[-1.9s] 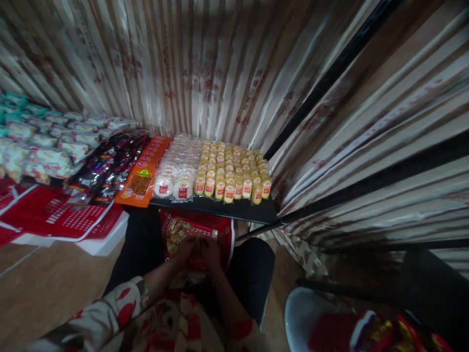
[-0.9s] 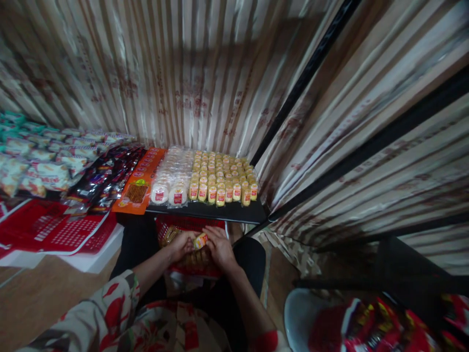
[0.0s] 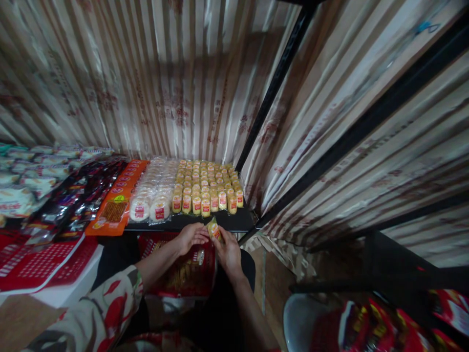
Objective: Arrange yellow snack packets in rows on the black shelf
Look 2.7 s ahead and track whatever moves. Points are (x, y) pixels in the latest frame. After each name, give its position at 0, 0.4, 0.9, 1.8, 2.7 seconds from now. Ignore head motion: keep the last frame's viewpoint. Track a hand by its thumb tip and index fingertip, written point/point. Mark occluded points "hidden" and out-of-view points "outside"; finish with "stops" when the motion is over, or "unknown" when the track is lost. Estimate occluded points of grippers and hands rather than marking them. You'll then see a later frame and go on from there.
yellow snack packet with red label: (215, 231) (222, 220) (221, 212) (217, 207) (216, 208)
left hand: (203, 227)/(208, 232) (215, 223)/(217, 222) (216, 221)/(219, 217) (207, 218)/(210, 212) (207, 220)/(211, 214)
right hand: (216, 237)/(217, 227) (221, 226)/(225, 220) (220, 215)/(225, 212) stops

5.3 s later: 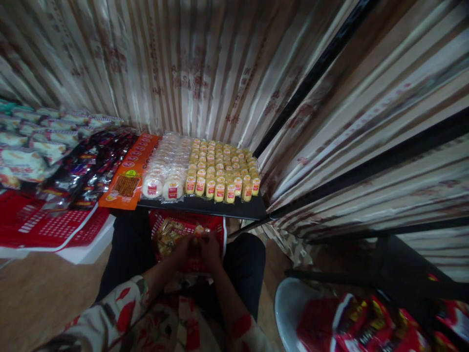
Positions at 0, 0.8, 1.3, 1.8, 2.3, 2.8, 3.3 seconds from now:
yellow snack packet with red label: (199, 233) (224, 227) (244, 216) (245, 200) (242, 196) stops
right hand: (202, 241)/(200, 235) (226, 235)/(225, 227) (244, 222)/(245, 213) (247, 206)/(248, 199) (244, 205)/(244, 196) (243, 207)/(243, 199) (242, 206)/(240, 197)

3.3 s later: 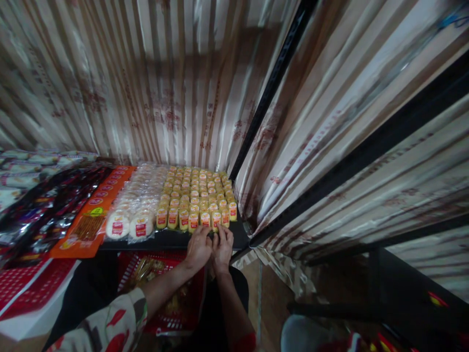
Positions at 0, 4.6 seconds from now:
left hand: (207, 238)/(213, 230) (171, 276)/(174, 271)

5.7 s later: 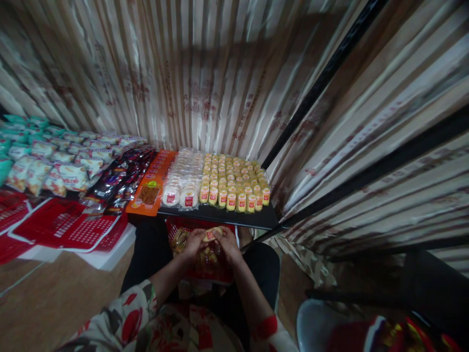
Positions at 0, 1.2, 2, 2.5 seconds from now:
yellow snack packet with red label: (210, 235) (213, 206) stops
left hand: (205, 234)/(205, 232) (208, 212)/(209, 208) (209, 209)/(210, 206) (211, 207)/(212, 208)
right hand: (214, 231)/(218, 229) (214, 208)/(216, 201) (217, 211)/(217, 204) (219, 211)/(217, 204)

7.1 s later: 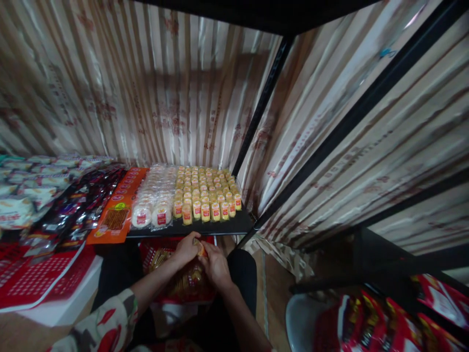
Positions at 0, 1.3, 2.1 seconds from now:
yellow snack packet with red label: (200, 248) (243, 209) (242, 206)
left hand: (198, 245)/(200, 238) (240, 218)/(244, 209) (236, 218)/(239, 211)
right hand: (203, 256)/(201, 242) (242, 215)/(246, 210) (241, 209)/(246, 204)

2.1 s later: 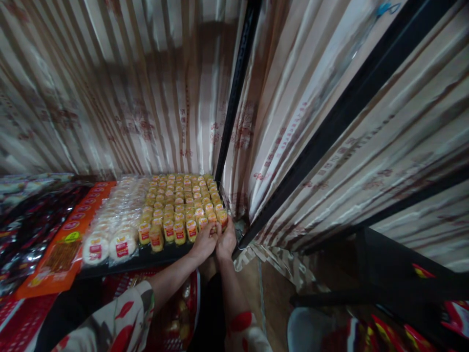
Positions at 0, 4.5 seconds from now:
left hand: (215, 236)/(219, 225) (153, 309)/(158, 298)
right hand: (221, 223)/(228, 216) (166, 274)/(166, 291)

